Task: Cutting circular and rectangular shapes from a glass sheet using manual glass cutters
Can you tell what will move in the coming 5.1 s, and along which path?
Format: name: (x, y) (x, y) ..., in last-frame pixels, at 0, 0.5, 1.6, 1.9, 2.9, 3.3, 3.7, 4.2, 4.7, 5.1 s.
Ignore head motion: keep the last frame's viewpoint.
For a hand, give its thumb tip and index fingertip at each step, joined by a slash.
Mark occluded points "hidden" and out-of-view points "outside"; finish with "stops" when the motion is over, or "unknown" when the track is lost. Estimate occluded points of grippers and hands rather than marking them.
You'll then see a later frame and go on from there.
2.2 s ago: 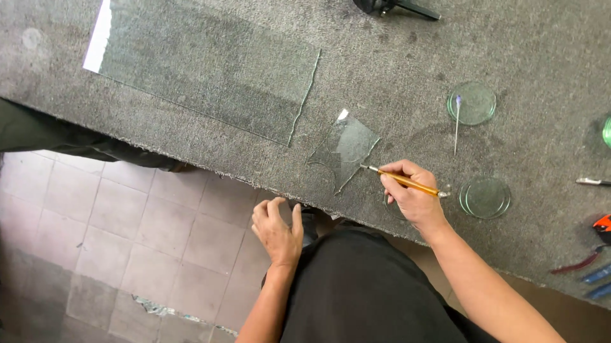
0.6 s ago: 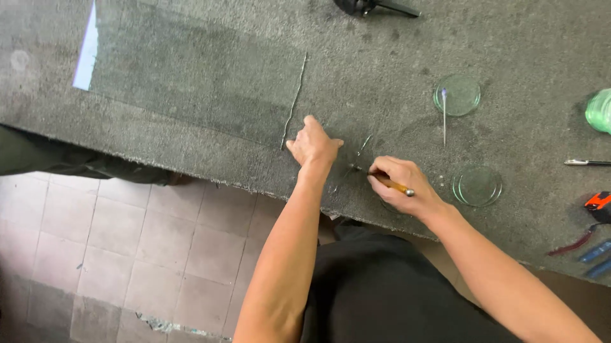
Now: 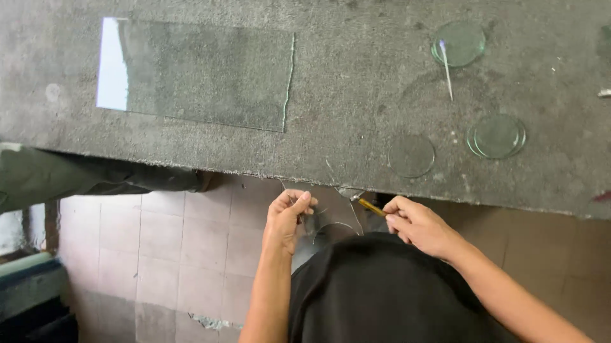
yellow-handled glass cutter: (374, 209) (351, 257) (373, 265) (361, 256) (355, 271) (394, 266) (495, 233) (558, 147) (573, 140) (573, 140)
small clear glass piece with circular outline: (322, 201) (307, 235) (320, 247) (314, 248) (308, 247) (322, 230) (411, 196) (495, 124) (485, 129) (353, 169)
blue-handled pliers: outside outside outside outside outside outside outside outside outside (609, 241)
left hand: (308, 193)/(307, 196) (306, 225)/(303, 229) (320, 238)/(319, 236) (313, 237)/(314, 235) (311, 232)/(311, 229) (320, 223)/(320, 220) (398, 194)/(397, 183) (468, 129)/(463, 123) (444, 142)/(438, 139) (335, 168)/(335, 166)
right hand: (390, 215)/(385, 215) (355, 270)/(350, 269) (376, 292)/(375, 285) (362, 279)/(364, 274) (354, 293)/(356, 284) (392, 290)/(394, 282) (483, 256)/(497, 241) (553, 173)/(554, 159) outside (592, 241)/(590, 244)

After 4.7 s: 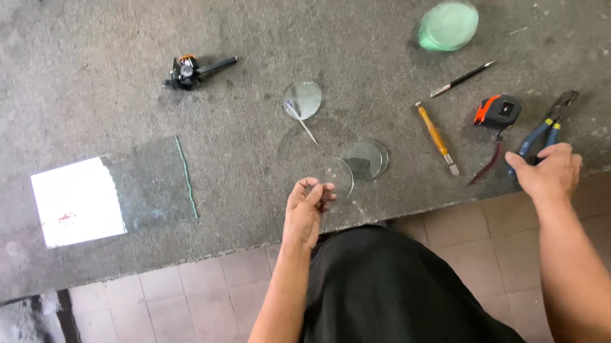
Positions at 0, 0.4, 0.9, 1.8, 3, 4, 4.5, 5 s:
small clear glass piece with circular outline: (331, 179) (257, 238) (258, 242) (259, 239) (364, 160) (361, 171) stops
clear glass disc: (303, 204) (303, 204) (303, 204) (303, 204) (303, 204) (307, 208) outside outside
blue-handled pliers: (546, 131) (524, 211) (303, 289) (306, 287) (545, 160) (513, 166) stops
left hand: (320, 190)/(314, 190) (252, 237)/(251, 236) (260, 234)/(235, 221) (261, 232)/(236, 218) (354, 156)/(347, 155) (305, 210)/(291, 209) outside outside
right hand: (511, 162)/(542, 161) (512, 214)/(512, 219) (305, 312)/(300, 299) (306, 308)/(309, 310) (512, 175)/(523, 170) (352, 214)/(347, 205) (334, 227)/(331, 224) (265, 306)/(267, 305)

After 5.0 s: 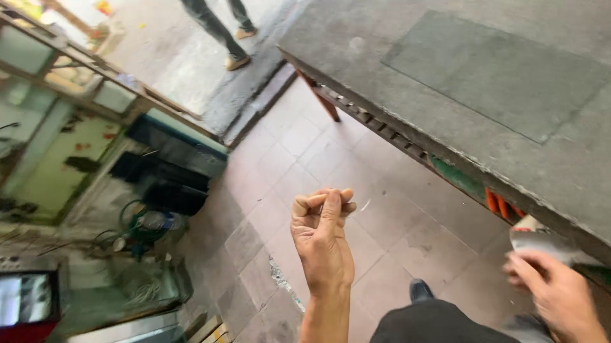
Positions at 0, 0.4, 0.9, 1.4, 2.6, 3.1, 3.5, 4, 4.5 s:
clear glass disc: (336, 189) (451, 257) (488, 299) (510, 304) hidden hidden hidden hidden hidden
rectangular glass sheet: (496, 76) (496, 76) (496, 76) (496, 76) (496, 76) (496, 76) (496, 76) (463, 112) (475, 138)
left hand: (337, 198)/(328, 208) (439, 256)/(438, 267) (469, 260)/(472, 296) (442, 253)/(453, 280) unknown
right hand: (519, 261)/(511, 262) (459, 243)/(470, 265) (492, 273)/(504, 310) (511, 280)/(514, 308) outside unknown

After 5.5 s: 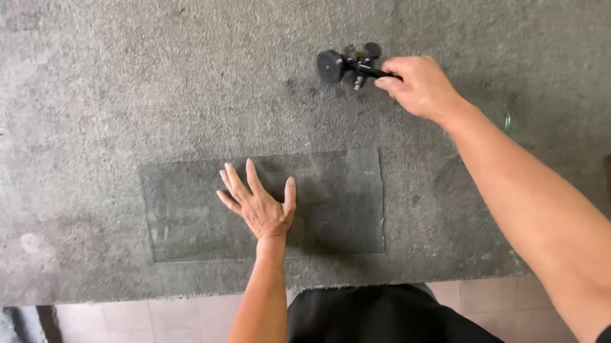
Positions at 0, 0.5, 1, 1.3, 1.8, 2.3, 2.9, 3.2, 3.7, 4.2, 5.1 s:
black circle cutter with orange knob: (353, 67) (390, 211) (399, 243) (382, 199) (385, 182) (378, 182) (378, 181) (379, 181) (376, 182) (375, 187) (353, 205)
left hand: (290, 180)/(248, 163) (341, 219)/(315, 179) (371, 244)/(372, 204) (362, 205)/(355, 170) (370, 197)/(354, 160) (368, 195)/(357, 161) (368, 193)/(362, 167) (369, 192)/(366, 174) (360, 194)/(361, 181) (358, 189)/(348, 164) (319, 190)/(310, 186)
right hand: (378, 85)/(388, 90) (414, 215)/(414, 214) (413, 237)/(413, 232) (409, 211)/(409, 205) (429, 181)/(430, 177) (427, 182)/(422, 179) (427, 179)/(422, 178) (425, 178)/(421, 178) (425, 177)/(421, 177) (426, 182)/(423, 185) (412, 196)/(416, 194)

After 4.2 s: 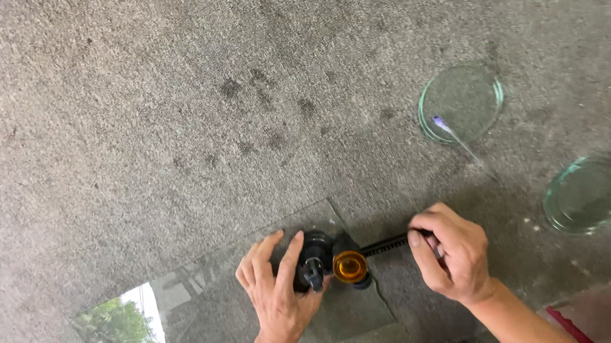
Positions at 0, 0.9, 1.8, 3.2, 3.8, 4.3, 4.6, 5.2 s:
black circle cutter with orange knob: (342, 264) (334, 267) (348, 246) (327, 251) (339, 239) stops
purple-tipped swab: (464, 147) (464, 147) (464, 147) (464, 147) (464, 147) (465, 126) (416, 159) (315, 198)
left hand: (325, 266)/(299, 238) (291, 258)/(277, 258) (316, 260)/(301, 231) (328, 253)/(309, 224) (334, 262)/(305, 231) (205, 283)/(152, 294) (197, 291)/(146, 296) (203, 286)/(141, 298)
right hand: (413, 230)/(411, 232) (406, 237)/(410, 232) (414, 217)/(413, 220) (298, 307)/(306, 277) (306, 226)/(332, 225) (477, 149)/(490, 146) (442, 178)/(442, 177) (334, 186)/(337, 195)

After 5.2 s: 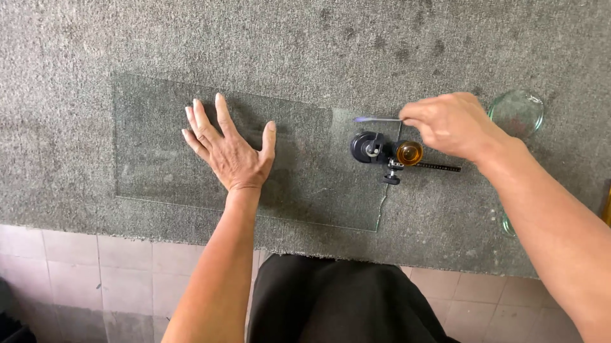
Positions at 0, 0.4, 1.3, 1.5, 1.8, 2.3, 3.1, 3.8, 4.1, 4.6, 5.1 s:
purple-tipped swab: (384, 119) (406, 108) (385, 177) (402, 173) (383, 174) (357, 175) (396, 124) (511, 137) (504, 135) stops
left hand: (272, 122)/(218, 96) (273, 122)/(218, 97) (279, 123)/(226, 90) (293, 120)/(245, 89) (484, 136)/(447, 85) unknown
right hand: (414, 116)/(404, 125) (434, 116)/(427, 120) (385, 203)/(388, 208) (403, 201)/(406, 207) (502, 279)/(507, 282) (359, 210)/(362, 205) (438, 123)/(432, 134) (503, 168)/(516, 163) (454, 166)/(460, 153) (442, 163)/(442, 160) (442, 163)/(442, 159)

